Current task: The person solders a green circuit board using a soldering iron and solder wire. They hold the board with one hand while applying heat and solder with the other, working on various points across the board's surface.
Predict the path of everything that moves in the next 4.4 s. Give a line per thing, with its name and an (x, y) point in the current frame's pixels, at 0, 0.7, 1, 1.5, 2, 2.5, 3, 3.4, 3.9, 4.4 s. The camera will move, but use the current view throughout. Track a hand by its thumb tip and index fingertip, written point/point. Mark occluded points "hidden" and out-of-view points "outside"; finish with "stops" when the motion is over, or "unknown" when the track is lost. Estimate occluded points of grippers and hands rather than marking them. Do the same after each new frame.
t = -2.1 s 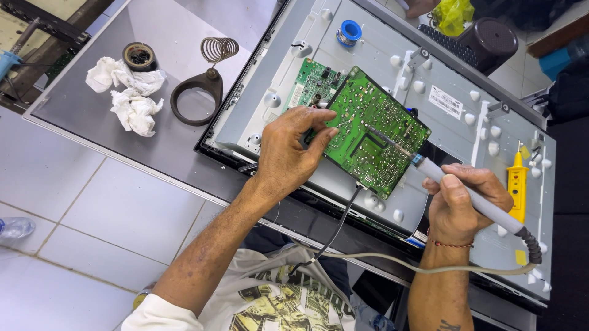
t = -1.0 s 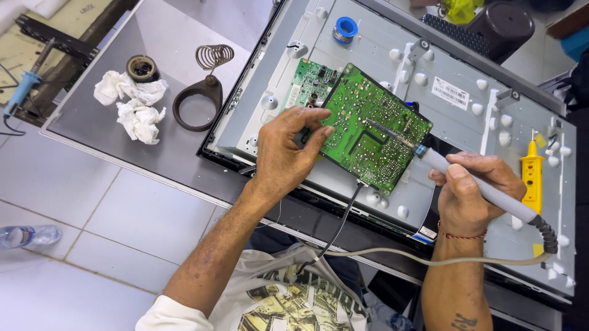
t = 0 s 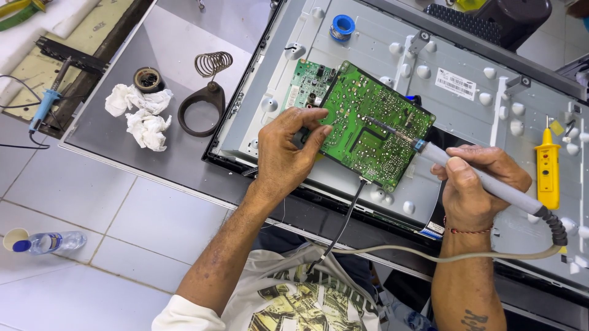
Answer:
grey-handled soldering iron: (456, 165) (458, 166) (454, 167) (453, 166) (453, 167) (455, 167) (454, 167) (461, 169) (470, 162) (463, 163)
right hand: (453, 158)/(455, 151) (457, 160)/(460, 152) (451, 160)/(451, 154) (451, 160)/(451, 153) (450, 160)/(452, 153) (451, 161)/(453, 154) (450, 160)/(454, 154) (462, 166)/(461, 156) (473, 156)/(474, 147) (462, 155)/(462, 147)

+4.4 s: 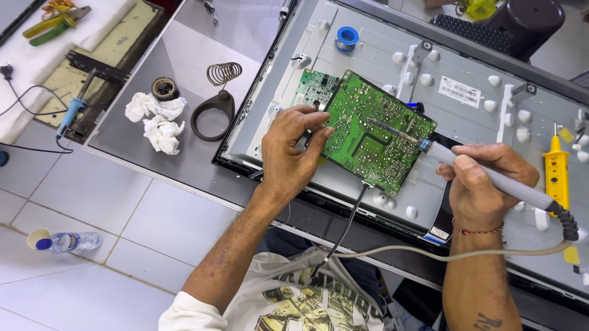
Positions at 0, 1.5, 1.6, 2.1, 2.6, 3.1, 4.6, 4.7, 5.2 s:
grey-handled soldering iron: (461, 165) (467, 164) (466, 167) (463, 167) (464, 167) (461, 167) (455, 175) stops
thin solder wire strand: (289, 212) (313, 224) (310, 223) (354, 134) (342, 125) (360, 131) stops
left hand: (330, 128)/(329, 119) (348, 137)/(343, 124) (350, 137)/(346, 126) (352, 137)/(348, 126) (335, 126)/(327, 139) (359, 135)/(349, 132) (360, 134)/(354, 131) stops
right hand: (460, 157)/(460, 150) (466, 161)/(465, 154) (464, 163)/(463, 153) (461, 162)/(460, 153) (461, 160)/(460, 151) (458, 160)/(458, 151) (447, 166)/(449, 157) stops

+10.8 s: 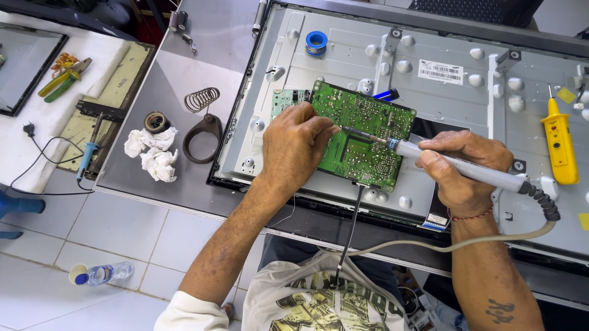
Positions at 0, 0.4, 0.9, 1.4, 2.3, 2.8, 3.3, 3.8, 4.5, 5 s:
green circuit board: (357, 135) (355, 135) (354, 136) (350, 135) (343, 136) stops
thin solder wire strand: (339, 128) (331, 126) (328, 125) (333, 127) (290, 133) (305, 150) (306, 157) (305, 156) (306, 158) (298, 153)
left hand: (339, 126)/(329, 127) (326, 125)/(317, 126) (323, 126)/(315, 130) (326, 126)/(313, 132) (282, 138)/(285, 145) (299, 156)/(299, 159) (299, 163)/(299, 163) (299, 162)/(297, 161) (299, 163)/(297, 161) (292, 161)/(294, 159)
right hand: (427, 153)/(425, 143) (428, 154)/(426, 143) (428, 151)/(427, 142) (429, 152)/(430, 142) (431, 150)/(433, 142) (431, 152)/(432, 141) (435, 152)/(436, 142) (437, 165)/(436, 153) (442, 163)/(439, 153) (433, 163)/(434, 154)

